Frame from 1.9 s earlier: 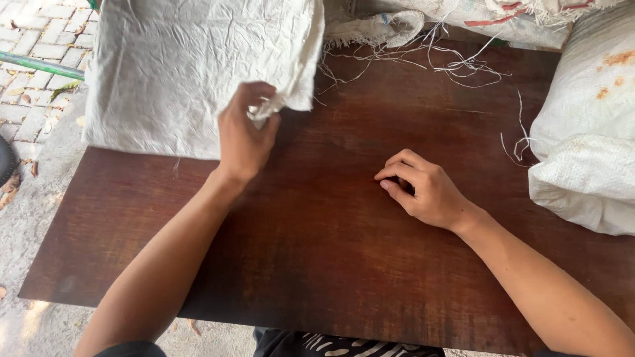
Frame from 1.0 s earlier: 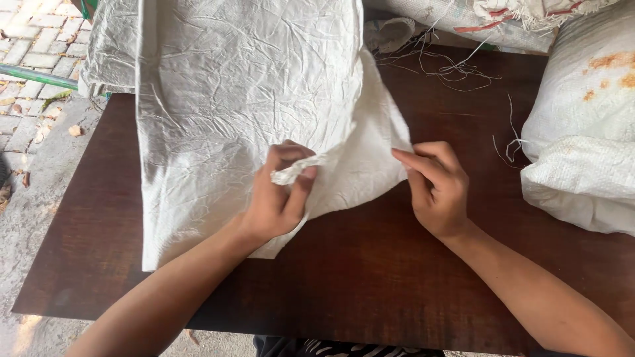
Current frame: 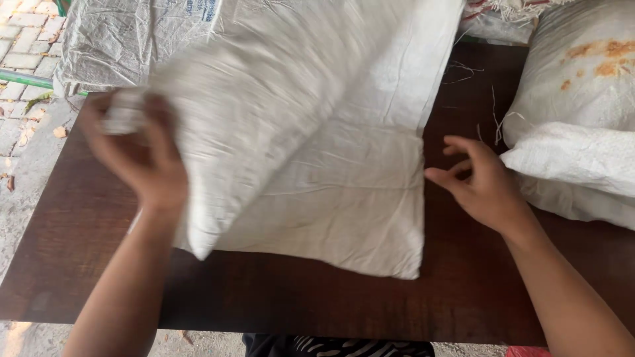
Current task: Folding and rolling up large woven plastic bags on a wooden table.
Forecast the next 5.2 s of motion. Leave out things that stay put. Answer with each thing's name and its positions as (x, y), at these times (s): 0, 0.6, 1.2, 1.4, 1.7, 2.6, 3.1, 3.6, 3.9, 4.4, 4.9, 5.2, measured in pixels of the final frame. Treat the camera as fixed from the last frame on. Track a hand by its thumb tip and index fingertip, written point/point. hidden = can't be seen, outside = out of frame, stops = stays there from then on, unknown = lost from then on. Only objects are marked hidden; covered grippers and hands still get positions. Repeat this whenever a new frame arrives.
white woven sack with gear logo: (303, 134) (258, 139) (276, 147) (275, 147) (269, 142) (266, 137) (267, 141) (312, 152) (298, 165) (273, 153) (247, 152) (269, 147)
left hand: (149, 109)/(110, 100) (23, 111)/(18, 118) (95, 106)/(82, 117) (100, 123)/(87, 126) (75, 111)/(57, 118) (261, 147)/(256, 111) (285, 159)/(268, 114) (359, 164)/(340, 128) (314, 75)/(356, 80) (217, 106)/(202, 65) (152, 122)/(119, 104) (171, 115)/(136, 92)
right hand: (426, 179)/(443, 145) (414, 178)/(439, 171) (439, 163)/(466, 130) (445, 168)/(449, 143) (452, 161)/(452, 140) (457, 161)/(455, 142) (471, 155)/(477, 128) (491, 79)/(489, 20) (371, 77)/(354, 27) (296, 171)/(283, 133) (341, 148)/(366, 102) (381, 133)/(396, 88)

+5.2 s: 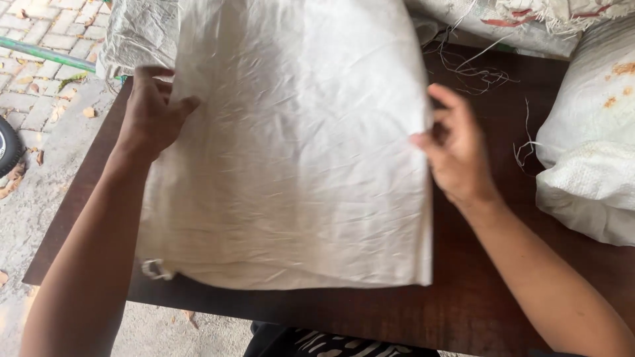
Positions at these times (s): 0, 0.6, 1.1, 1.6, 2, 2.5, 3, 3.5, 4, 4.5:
white woven sack with gear logo: (293, 144) (324, 148) (322, 150) (322, 151) (325, 149) (327, 149) (331, 157) (332, 83) (330, 90) (353, 88)
left hand: (197, 103)/(164, 76) (239, 96)/(207, 69) (220, 98)/(194, 58) (238, 116)/(224, 79) (251, 123)/(253, 120) (204, 126)/(233, 111) (217, 134)/(236, 122) (215, 107)/(220, 91) (161, 73)/(197, 56) (244, 104)/(231, 104)
right hand: (409, 140)/(429, 95) (439, 161)/(452, 132) (456, 161)/(445, 142) (454, 167)/(437, 150) (455, 171)/(432, 163) (453, 178)/(436, 168) (456, 172)/(446, 160) (467, 147)/(462, 143) (458, 150)/(461, 148) (471, 139)/(471, 131)

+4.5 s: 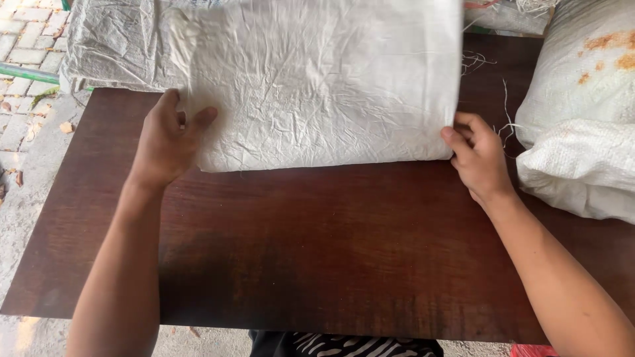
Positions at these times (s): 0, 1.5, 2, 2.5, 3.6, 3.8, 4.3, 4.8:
white woven sack with gear logo: (322, 87) (326, 103) (324, 122) (305, 149) (350, 151) (356, 155) (378, 141) (370, 158)
left hand: (214, 113)/(202, 113) (223, 118)/(198, 87) (205, 103)/(180, 72) (131, 79)/(180, 91) (296, 157)/(276, 111) (312, 174)/(317, 154) (328, 173)/(336, 150) (331, 238)/(330, 204)
right hand: (443, 128)/(443, 120) (438, 145)/(432, 138) (419, 173)/(426, 178) (381, 239)/(384, 236) (388, 226)/(399, 182) (390, 218)/(407, 182) (398, 212)/(415, 192) (396, 289)/(389, 235)

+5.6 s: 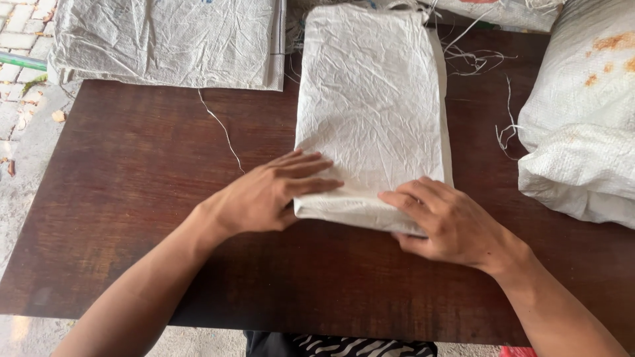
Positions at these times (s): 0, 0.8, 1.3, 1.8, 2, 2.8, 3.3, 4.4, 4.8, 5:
white woven sack with gear logo: (372, 121) (379, 133) (385, 127) (391, 128) (391, 130) (390, 128) (392, 128) (389, 131) (386, 131) (385, 129)
left hand: (302, 209)/(342, 190) (316, 255)/(341, 203) (327, 243)/(342, 172) (327, 228)/(351, 183) (315, 224)/(347, 183) (310, 245)/(342, 216) (310, 238)/(337, 220) (295, 226)/(305, 209) (304, 209)/(303, 195) (302, 198)/(300, 190)
right hand: (392, 240)/(382, 198) (394, 265)/(381, 222) (395, 241)/(386, 222) (403, 249)/(384, 226) (408, 251)/(379, 217) (396, 255)/(373, 222) (376, 259)/(354, 236) (412, 259)/(414, 243) (418, 260)/(419, 244) (410, 266)/(425, 238)

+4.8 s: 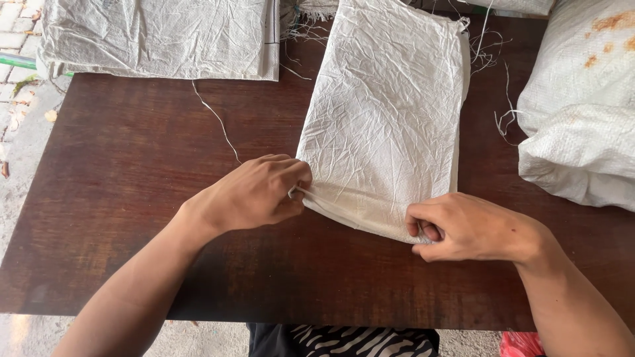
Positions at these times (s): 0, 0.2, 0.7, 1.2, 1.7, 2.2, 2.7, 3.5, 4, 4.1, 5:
left hand: (303, 202)/(302, 188) (300, 191)/(298, 183) (311, 216)/(338, 198) (307, 196)/(313, 187) (305, 183)/(311, 180) (300, 198)/(305, 191) (295, 189)/(299, 188) (306, 207)/(323, 190) (308, 211)/(327, 192) (310, 210)/(325, 193) (328, 184)/(304, 167)
right hand: (419, 251)/(420, 235) (411, 257)/(426, 229) (428, 238)/(425, 225) (426, 223)/(424, 220) (405, 231)/(407, 209) (419, 228)/(416, 223) (424, 221)/(409, 209) (416, 232)/(407, 220) (398, 239)/(404, 221) (398, 233)/(404, 221) (414, 197)/(405, 187)

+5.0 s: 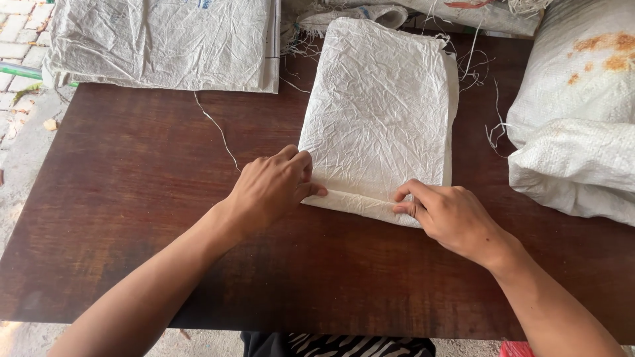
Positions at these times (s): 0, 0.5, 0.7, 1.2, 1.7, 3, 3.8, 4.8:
white woven sack with gear logo: (380, 124) (379, 123) (379, 122) (377, 119) (379, 116) (379, 108) stops
left hand: (323, 192)/(300, 175) (317, 189)/(312, 179) (318, 195)/(314, 183) (311, 210)/(305, 188) (304, 189)/(308, 179) (306, 188)/(303, 166) (311, 150)/(293, 155) (311, 152)/(300, 148)
right hand: (406, 205)/(398, 195) (400, 208)/(402, 199) (395, 210)/(401, 199) (396, 232)/(398, 205) (404, 211)/(404, 199) (405, 203)/(410, 186) (413, 180)/(410, 167) (413, 193)/(412, 173)

